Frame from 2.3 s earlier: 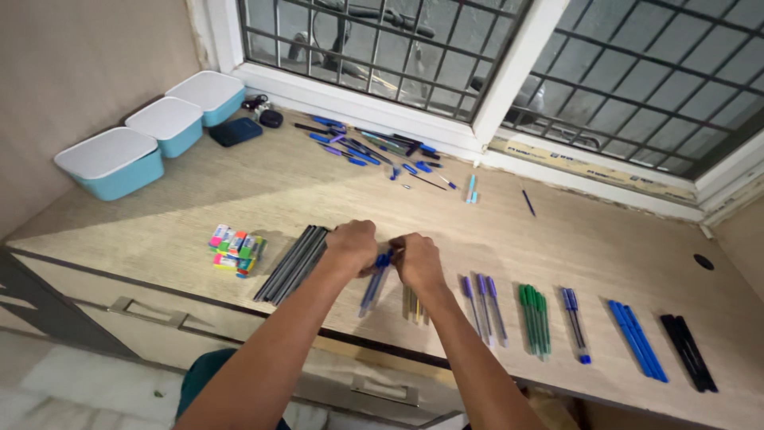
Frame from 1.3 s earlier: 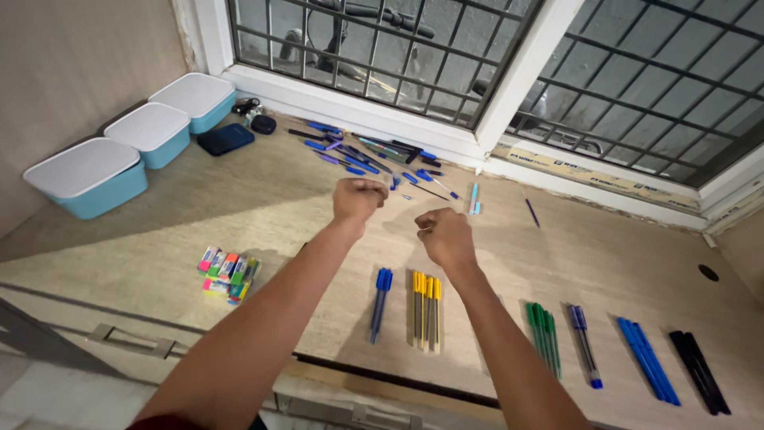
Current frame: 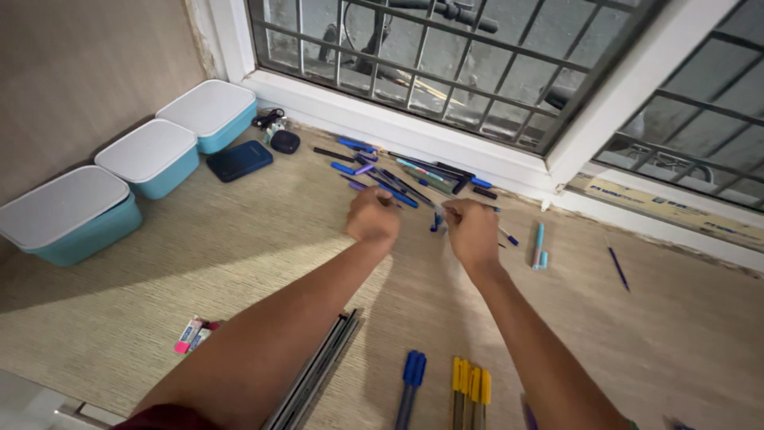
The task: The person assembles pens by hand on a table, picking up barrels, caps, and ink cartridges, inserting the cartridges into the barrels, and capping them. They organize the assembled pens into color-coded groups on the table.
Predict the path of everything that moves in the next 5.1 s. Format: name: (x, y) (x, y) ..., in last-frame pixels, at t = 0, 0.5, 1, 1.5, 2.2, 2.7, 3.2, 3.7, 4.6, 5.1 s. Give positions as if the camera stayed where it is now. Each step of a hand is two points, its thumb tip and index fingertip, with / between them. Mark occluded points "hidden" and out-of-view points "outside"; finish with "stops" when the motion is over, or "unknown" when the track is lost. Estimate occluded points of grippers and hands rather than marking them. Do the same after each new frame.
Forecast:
blue ballpoint pen: hidden hidden hidden (415, 169) (408, 202) (416, 205) (436, 207) (448, 219) (445, 225) (478, 238)
blue pen cap: hidden hidden hidden hidden (477, 212) (477, 212) (478, 209) (477, 200) (463, 220) (503, 233)
left hand: (388, 201)/(385, 195) (370, 191)/(370, 192) (375, 194)/(372, 193) (427, 186)/(426, 187) (411, 218)/(415, 213) (422, 223)/(419, 216) (439, 226)/(431, 218) (431, 230)/(437, 222) (431, 234)/(437, 229) (458, 243)/(464, 236)
right hand: (448, 213)/(446, 204) (451, 201)/(437, 188) (441, 197)/(437, 192) (441, 218)/(428, 203) (444, 242)/(440, 229) (496, 237)/(499, 229) (481, 215)/(481, 207) (488, 201)/(484, 194) (468, 223)/(465, 214) (491, 235)/(497, 220)

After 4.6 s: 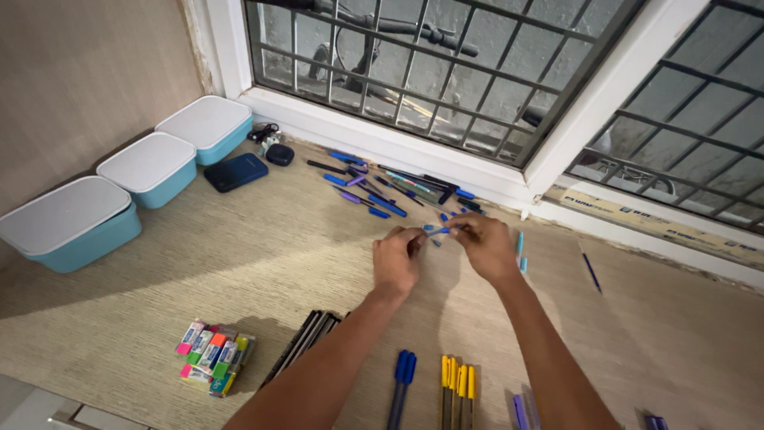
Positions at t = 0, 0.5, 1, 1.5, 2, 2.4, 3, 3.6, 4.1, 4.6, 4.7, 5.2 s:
blue ballpoint pen: (431, 234) (458, 242) (566, 266) (669, 341) (707, 404) outside outside (465, 400) (402, 387) (400, 391) (401, 398) (401, 398)
blue pen cap: (448, 229) (481, 238) (604, 241) (713, 314) (743, 381) outside outside (475, 361) (412, 356) (406, 359) (410, 366) (410, 366)
left hand: (418, 243)/(424, 238) (443, 250)/(449, 243) (575, 287)/(579, 282) (700, 382)/(691, 371) outside/(730, 422) outside outside/(658, 419) (445, 383)/(449, 367) (380, 387)/(384, 363) (381, 370)/(388, 358) (386, 371)/(395, 359) (412, 310)/(415, 302)
right hand: (453, 233)/(449, 224) (473, 242)/(478, 229) (594, 261)/(610, 224) (720, 352)/(724, 302) outside outside outside (488, 400)/(482, 365) (412, 396)/(424, 365) (411, 386)/(424, 364) (413, 378)/(428, 362) (453, 315)/(456, 312)

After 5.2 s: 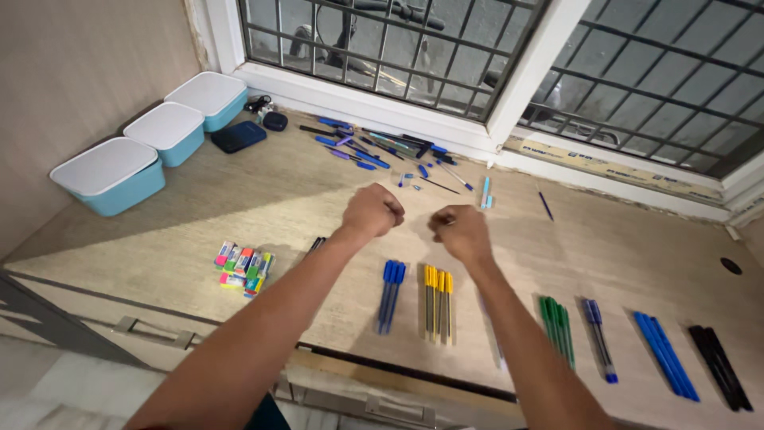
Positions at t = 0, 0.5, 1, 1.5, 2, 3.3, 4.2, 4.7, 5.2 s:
clear pen barrel with blue ends: (458, 178) (458, 178) (458, 178) (458, 178) (456, 173) (453, 187) (435, 168) (432, 171) (423, 173)
thin ink refill: (441, 185) (441, 185) (441, 185) (441, 185) (441, 185) (441, 185) (447, 190) (455, 190) (463, 190)
left hand: (399, 220)/(401, 214) (387, 192)/(392, 189) (411, 180)/(394, 166) (403, 174)/(402, 169) (418, 179)/(410, 169) (433, 166)/(435, 148) (429, 169)/(430, 161) (421, 174)/(432, 155) (425, 175)/(430, 159)
right hand: (432, 223)/(434, 223) (453, 210)/(454, 198) (438, 190)/(434, 184) (443, 181)/(440, 179) (454, 185)/(447, 170) (467, 183)/(471, 169) (464, 193)/(466, 187) (465, 198)/(465, 190) (469, 197)/(474, 190)

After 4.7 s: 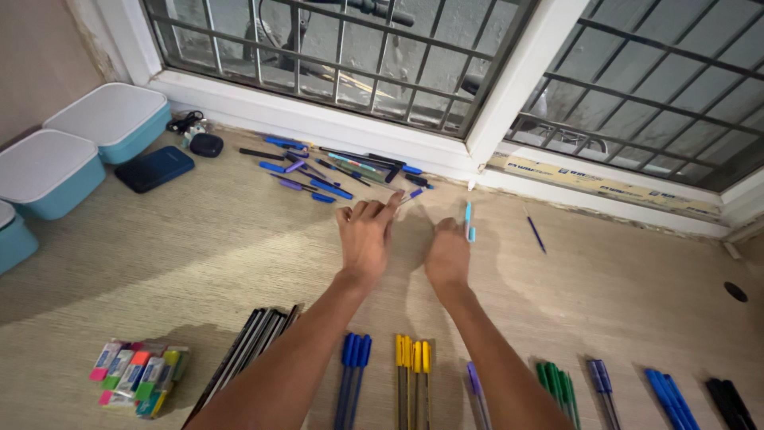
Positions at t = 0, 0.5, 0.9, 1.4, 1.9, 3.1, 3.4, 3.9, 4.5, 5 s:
clear pen barrel with blue ends: (402, 202) (390, 210) (382, 212) (373, 213) (373, 213) (381, 207) (359, 203) (332, 199) (286, 179) (288, 131)
left hand: (386, 218)/(399, 195) (390, 225)/(395, 204) (383, 226)/(393, 213) (374, 230)/(388, 214) (374, 227)/(388, 218) (376, 220)/(384, 205) (361, 213)/(360, 191) (334, 200)/(328, 186) (290, 178)/(292, 168) (288, 130)/(291, 125)
right hand: (442, 239)/(441, 229) (447, 240)/(452, 232) (450, 237)/(454, 236) (450, 240)/(452, 238) (446, 240)/(449, 237) (437, 236)/(427, 237) (424, 240)/(423, 238) (395, 227)/(396, 215) (393, 208)/(393, 200) (340, 182)/(328, 181)

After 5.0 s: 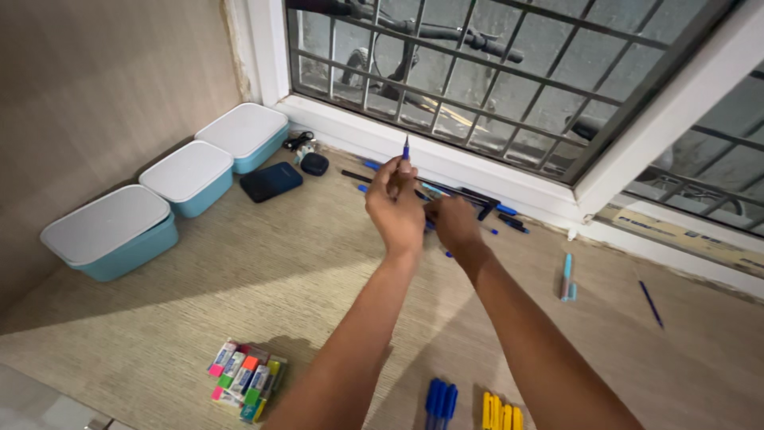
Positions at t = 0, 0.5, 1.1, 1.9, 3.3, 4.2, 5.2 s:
clear pen barrel with blue ends: (403, 165) (429, 207) (476, 260) (472, 259) (473, 260) (477, 260) (478, 266)
left hand: (405, 165)/(408, 159) (437, 204)/(433, 196) (478, 274)/(492, 257) (464, 281)/(489, 261) (468, 279)/(493, 261) (473, 278)/(497, 261) (471, 276)/(480, 265)
right hand: (436, 215)/(423, 212) (477, 211)/(472, 202) (517, 269)/(517, 257) (507, 272)/(510, 262) (507, 267)/(502, 267) (511, 260)/(500, 275) (515, 265)/(509, 277)

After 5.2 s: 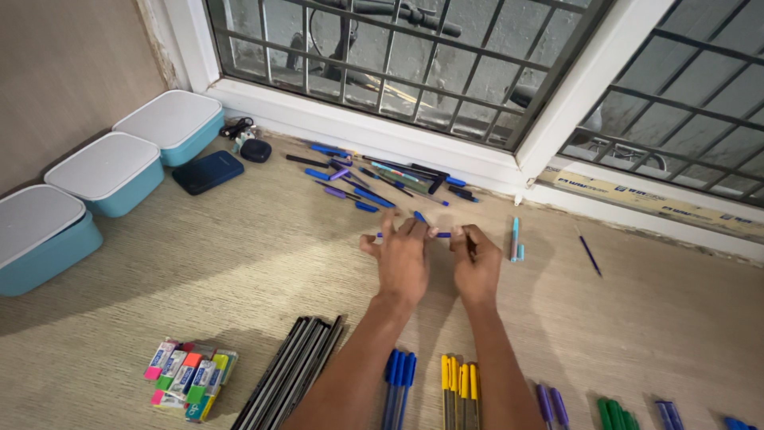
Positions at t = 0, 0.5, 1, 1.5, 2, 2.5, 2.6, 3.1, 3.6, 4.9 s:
clear pen barrel with blue ends: (424, 235) (426, 236) (430, 232) (423, 236) (426, 236) (411, 213) (389, 203) (346, 174) (350, 174) (615, 264)
clear pen cap with blue clip: hidden hidden hidden hidden hidden hidden (407, 228) (407, 228) (395, 189) (683, 247)
left hand: (419, 245)/(426, 233) (421, 247)/(435, 233) (429, 243)/(442, 233) (420, 248)/(438, 238) (424, 245)/(435, 235) (405, 223)/(413, 205) (392, 217)/(387, 199) (351, 176)/(351, 167) (359, 174)/(357, 164) (619, 263)/(620, 265)
right hand: (458, 230)/(454, 242) (461, 229)/(460, 245) (477, 226)/(461, 236) (457, 233)/(453, 246) (461, 231)/(457, 240) (502, 232)/(489, 241) (490, 229)/(480, 241) (424, 222)/(407, 214) (414, 204)/(402, 187) (661, 250)/(671, 222)

